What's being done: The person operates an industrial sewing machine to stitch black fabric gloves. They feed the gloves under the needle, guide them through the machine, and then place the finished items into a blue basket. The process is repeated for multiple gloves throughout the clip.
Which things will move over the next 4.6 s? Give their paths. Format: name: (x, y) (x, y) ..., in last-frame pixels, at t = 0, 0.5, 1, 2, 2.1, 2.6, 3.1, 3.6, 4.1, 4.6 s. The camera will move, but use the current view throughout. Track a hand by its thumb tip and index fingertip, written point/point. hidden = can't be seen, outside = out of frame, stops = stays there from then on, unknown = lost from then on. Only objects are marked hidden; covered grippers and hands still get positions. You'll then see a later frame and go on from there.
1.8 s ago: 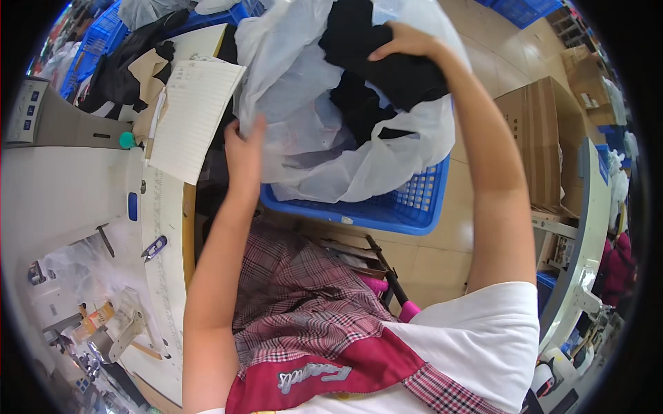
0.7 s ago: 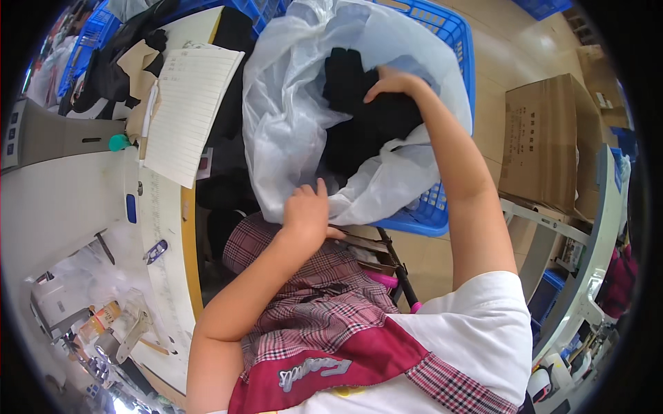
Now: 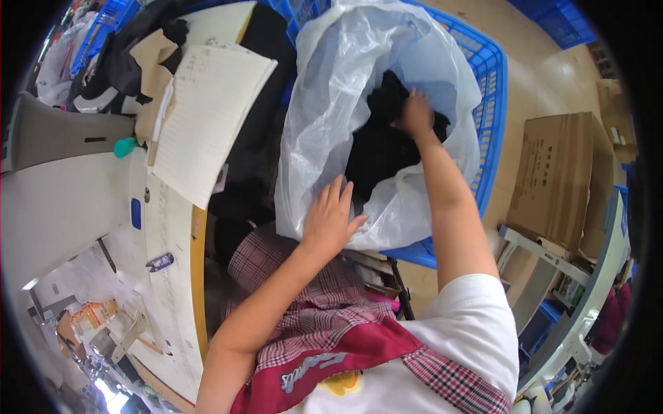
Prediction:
white plastic bag: (352, 129) (345, 141) (218, 322) stops
bundle of black fabric pieces: (404, 114) (391, 127) stops
stack of black fabric pieces: hidden hidden outside (260, 386) (263, 382) (261, 384) outside (176, 391) (158, 379) (156, 371)
left hand: (365, 220)/(346, 184) (360, 189)/(317, 153) (246, 382)/(240, 363) (280, 372)/(276, 349) (279, 372)/(276, 349) (274, 382)/(274, 365) outside (186, 374)/(187, 339) (170, 369)/(150, 363) (159, 369)/(139, 354)
right hand: (391, 122)/(411, 88) (395, 196)/(407, 189) (383, 141)/(402, 138) (260, 383)/(251, 371) (263, 375)/(255, 360) (272, 377)/(267, 356) outside (178, 370)/(159, 328) (151, 338)/(119, 315) (132, 315)/(121, 280)

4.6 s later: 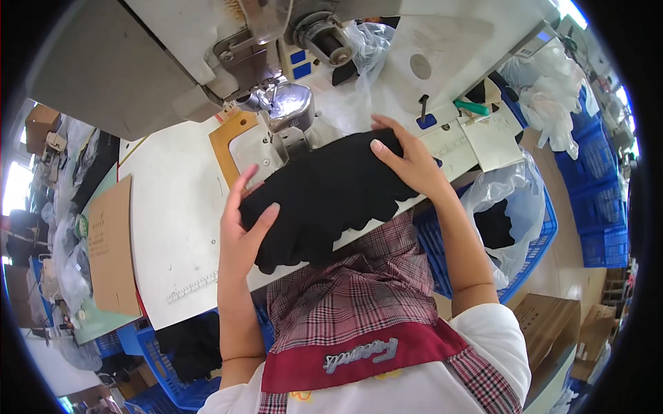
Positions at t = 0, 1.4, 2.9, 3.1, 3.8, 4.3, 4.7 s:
stack of black fabric pieces: (326, 197) (312, 213) stops
black fabric glove piece: hidden (325, 150) (281, 173) (281, 174) (266, 180) (268, 175) (276, 171)
left hand: (277, 203)/(255, 166) (320, 171)/(297, 131) (264, 121)/(269, 130) (266, 120)/(272, 131) (257, 147)/(256, 151) (255, 141)/(258, 142) (263, 135)/(270, 134)
right hand: (368, 141)/(375, 118) (356, 128)/(361, 103) (321, 143)/(294, 115) (322, 141)/(295, 115) (316, 150)/(287, 122) (315, 145)/(286, 117) (316, 154)/(288, 126)

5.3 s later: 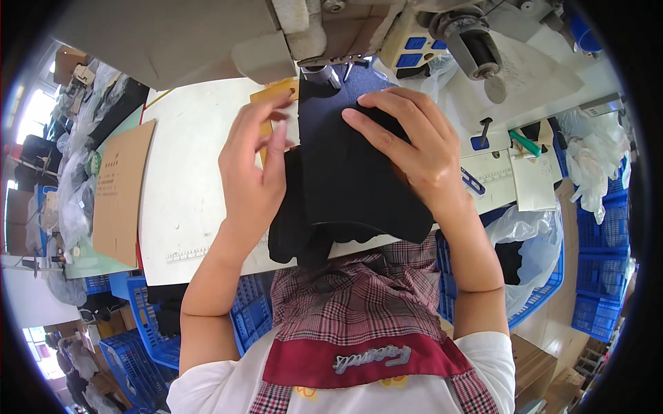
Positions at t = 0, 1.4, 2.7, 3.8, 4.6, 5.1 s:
black fabric glove piece: (347, 155) (346, 100) (346, 80) (176, 94) (212, 137) (212, 137)
black fabric glove piece: hidden hidden hidden hidden (355, 161) (330, 175)
left hand: (290, 125)/(298, 105) (300, 105)/(310, 85) (308, 90)/(306, 85) (167, 95)/(170, 96) (349, 129)/(341, 132) (334, 113)/(330, 136)
right hand: (380, 147)/(358, 113) (374, 135)/(355, 99) (371, 103)/(368, 84) (399, 149)/(415, 113) (393, 116)/(392, 91) (414, 167)/(372, 115)

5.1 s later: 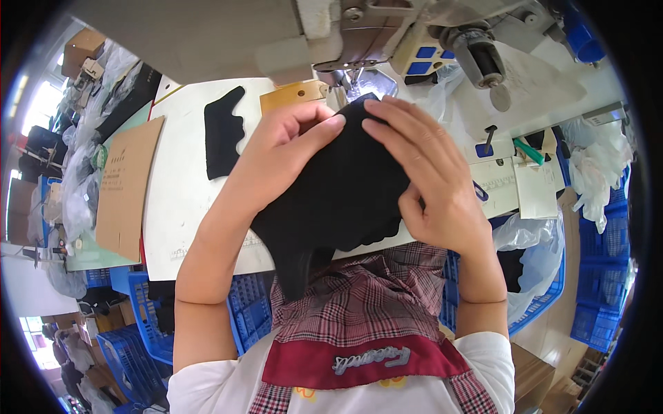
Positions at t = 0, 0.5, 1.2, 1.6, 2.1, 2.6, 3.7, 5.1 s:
black fabric glove piece: (337, 176) (329, 169) (317, 161) (314, 164) (331, 159) (348, 160) (357, 119) (354, 84)
left hand: (343, 116)/(339, 138) (337, 104)/(338, 110) (330, 102)/(328, 108) (322, 119)/(324, 116) (329, 102)/(333, 102) (309, 105)/(316, 100) (303, 123)/(336, 91) (324, 100)/(322, 93)
right hand: (419, 171)/(380, 119) (385, 145)/(369, 104) (379, 140)/(361, 102) (380, 145)/(360, 106) (384, 139)/(365, 104) (382, 145)/(363, 111) (386, 149)/(367, 112) (381, 113)/(376, 93)

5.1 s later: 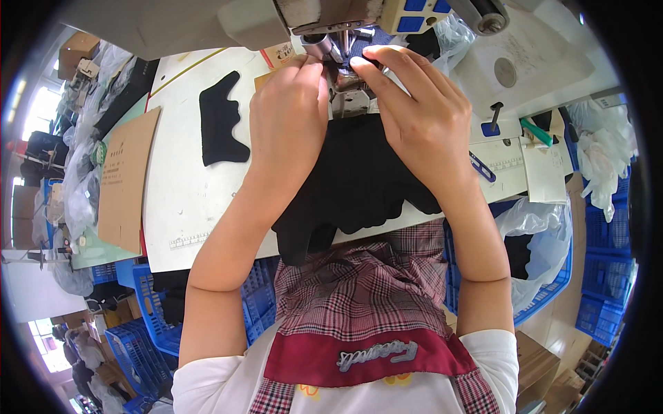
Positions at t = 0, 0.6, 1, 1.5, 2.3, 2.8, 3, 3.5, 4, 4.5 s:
black fabric glove piece: (347, 57) (350, 53) (342, 48) (211, 84) (214, 108) stops
black fabric glove piece: hidden hidden hidden hidden (376, 139) (345, 140) (338, 141) (329, 138) (318, 144) (319, 141)
left hand: (318, 77)/(315, 70) (302, 74)/(303, 68) (281, 52)/(307, 71) (193, 88)/(196, 85) (359, 149)/(348, 114) (336, 90)/(333, 106) (330, 82)/(329, 100) (327, 77)/(326, 90) (321, 91)/(321, 91) (319, 87)/(322, 89)
right hand: (378, 87)/(371, 66) (375, 81)/(373, 65) (376, 83)/(374, 65) (406, 138)/(415, 109) (404, 121)/(412, 105) (412, 139)/(377, 93) (391, 119)/(368, 80) (383, 113)/(366, 76) (387, 119)/(360, 81) (379, 110)/(360, 74)

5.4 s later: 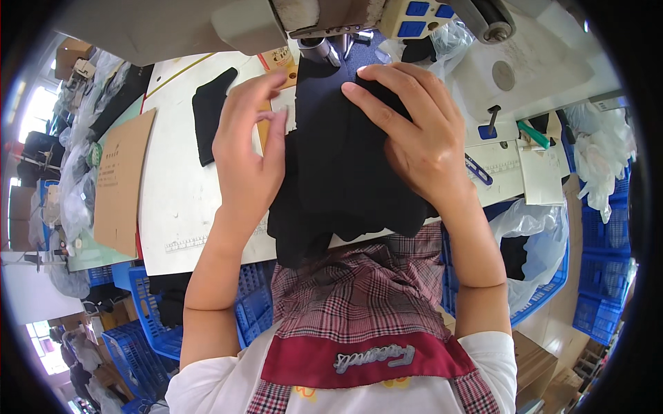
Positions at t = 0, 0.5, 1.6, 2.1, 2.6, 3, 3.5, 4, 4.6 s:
black fabric glove piece: (344, 140) (355, 116) (347, 76) (351, 61) (344, 57) (343, 58) (334, 53) (269, 46) (194, 84)
left hand: (285, 111)/(296, 81) (298, 126)/(327, 89) (301, 86)/(310, 64) (315, 85)/(312, 70) (304, 75)/(307, 61) (297, 82)/(297, 70) (286, 45)/(301, 56) (272, 41)/(276, 46) (179, 76)/(188, 80)
right hand: (383, 120)/(360, 86) (403, 167)/(384, 121) (376, 116)/(359, 82) (377, 105)/(366, 74) (371, 85)/(369, 65) (370, 82)/(366, 65) (373, 90)/(369, 63) (405, 163)/(415, 126) (403, 176)/(417, 134)

